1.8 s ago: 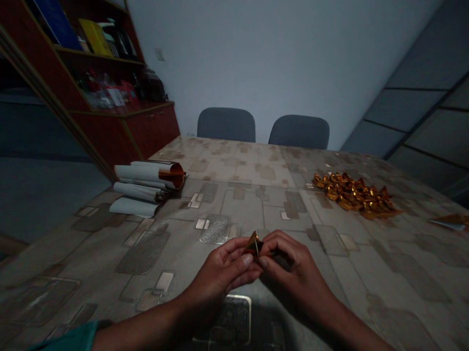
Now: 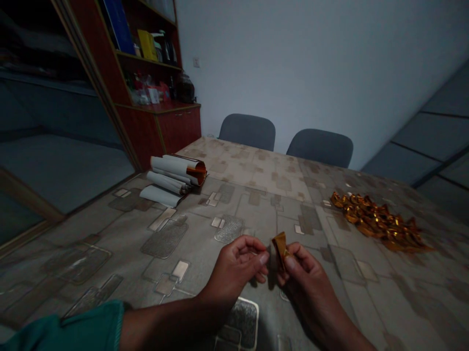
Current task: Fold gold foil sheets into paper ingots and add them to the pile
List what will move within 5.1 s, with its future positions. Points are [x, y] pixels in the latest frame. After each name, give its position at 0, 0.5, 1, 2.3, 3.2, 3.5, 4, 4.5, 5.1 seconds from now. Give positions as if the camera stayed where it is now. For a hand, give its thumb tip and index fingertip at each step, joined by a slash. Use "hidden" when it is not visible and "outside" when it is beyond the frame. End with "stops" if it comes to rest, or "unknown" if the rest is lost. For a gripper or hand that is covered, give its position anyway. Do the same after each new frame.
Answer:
gold foil paper ingot: [281, 252] [273, 255] [271, 254] [270, 253] [276, 293] [276, 294] [277, 289] [281, 298] [283, 301]
left hand: [275, 254]/[266, 252] [276, 259]/[266, 253] [267, 258]/[258, 252] [272, 256]/[268, 258] [279, 282]/[269, 287] [276, 283]/[275, 289] [279, 280]/[283, 291] [282, 285]/[286, 300] [285, 288]/[292, 302]
right hand: [286, 257]/[285, 263] [274, 266]/[278, 271] [271, 268]/[276, 276] [287, 270]/[284, 266] [289, 275]/[283, 299] [286, 272]/[277, 298] [287, 272]/[276, 291] unknown

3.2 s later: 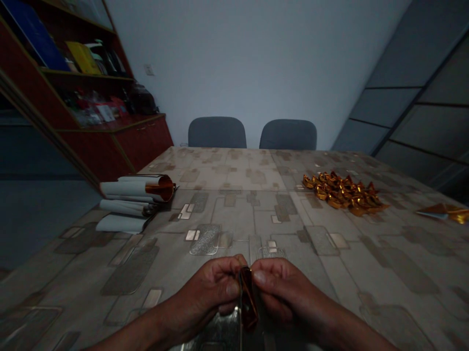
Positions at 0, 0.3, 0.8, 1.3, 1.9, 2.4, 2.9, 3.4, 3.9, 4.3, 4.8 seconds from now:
left hand: [246, 283]/[244, 289] [246, 284]/[252, 288] [247, 280]/[258, 288] [250, 285]/[261, 296] [252, 288]/[266, 297] [258, 298]/[260, 312] [247, 295]/[260, 301] [248, 291]/[254, 295] [244, 286]/[239, 277] [247, 284]/[244, 280] [244, 283]/[248, 280]

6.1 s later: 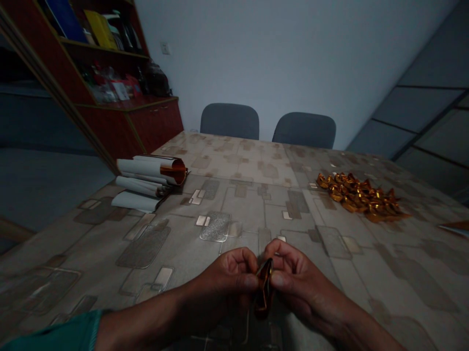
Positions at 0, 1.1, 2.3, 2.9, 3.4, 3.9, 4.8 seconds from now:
gold foil paper ingot: [264, 287] [264, 278] [256, 271] stops
left hand: [259, 281]/[251, 275] [258, 266]/[251, 262] [262, 260]/[250, 254] [261, 256]/[255, 250] [261, 257]/[255, 251] [256, 255]/[256, 251] [255, 256]/[259, 249]
right hand: [273, 279]/[268, 264] [272, 268]/[275, 266] [263, 262]/[267, 263] [265, 258]/[266, 257] [265, 261]/[267, 257] [268, 261]/[270, 255] [266, 261]/[257, 247]

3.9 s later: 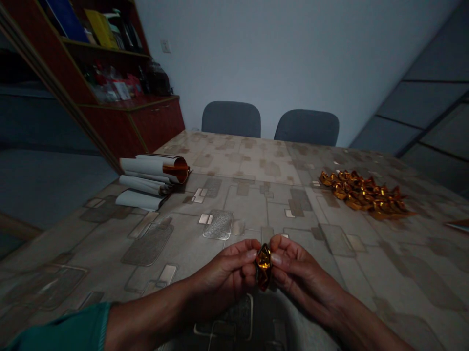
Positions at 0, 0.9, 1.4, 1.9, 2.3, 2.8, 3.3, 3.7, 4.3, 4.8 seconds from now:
gold foil paper ingot: [264, 266] [262, 267] [263, 265] [264, 269] [265, 270] [262, 260] [263, 264] [262, 265] [260, 266] [260, 275]
left hand: [259, 253]/[259, 249] [258, 254]/[262, 247] [257, 252]/[258, 246] [259, 252]/[261, 251] [259, 255]/[262, 249] [255, 250]/[250, 250] [256, 256]/[254, 253] [257, 258]/[252, 255] [260, 253]/[266, 256] [255, 250]/[262, 251]
right hand: [272, 258]/[273, 253] [269, 259]/[261, 245] [271, 279]/[261, 245] [274, 260]/[263, 251] [271, 262]/[262, 250] [271, 259]/[270, 259] [268, 262]/[262, 251] [265, 265]/[261, 255] [272, 251]/[259, 249] [264, 270]/[260, 256]

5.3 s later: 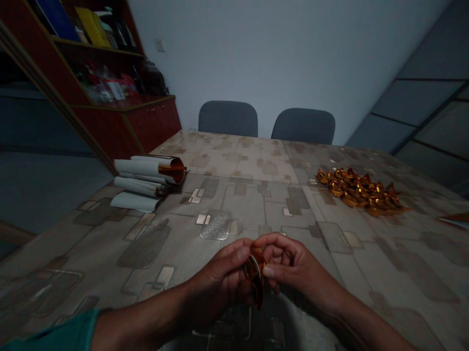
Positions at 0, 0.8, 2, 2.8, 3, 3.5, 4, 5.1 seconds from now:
gold foil paper ingot: [256, 277] [259, 267] [266, 259] [270, 256] [268, 262] [265, 262] [256, 244] [256, 249]
left hand: [250, 246]/[265, 254] [247, 240]/[258, 250] [255, 247]/[254, 246] [259, 261]/[251, 257] [258, 258]/[248, 251] [260, 265]/[259, 238] [252, 240]/[246, 224] [259, 256]/[248, 241]
right hand: [262, 271]/[254, 250] [268, 258]/[266, 253] [272, 252]/[274, 252] [277, 245]/[277, 243] [272, 251]/[273, 248] [270, 252]/[268, 248] [266, 261]/[258, 237] [265, 254]/[269, 261]

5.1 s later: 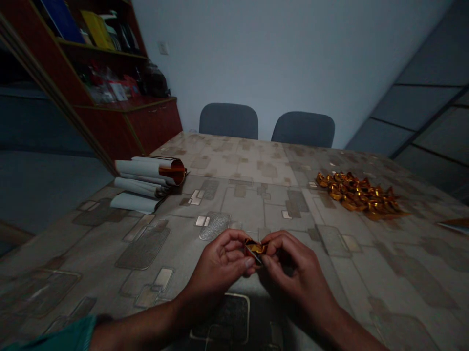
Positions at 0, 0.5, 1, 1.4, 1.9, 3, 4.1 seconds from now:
left hand: [258, 259]/[247, 244] [258, 263]/[252, 247] [258, 262]/[253, 246] [259, 266]/[255, 249] [257, 261]/[254, 245] [252, 258]/[253, 236] [256, 262]/[253, 243]
right hand: [264, 257]/[268, 264] [264, 260]/[267, 270] [270, 260]/[271, 271] [266, 257]/[269, 271] [263, 260]/[261, 269] [259, 271]/[258, 267] [257, 264]/[258, 258]

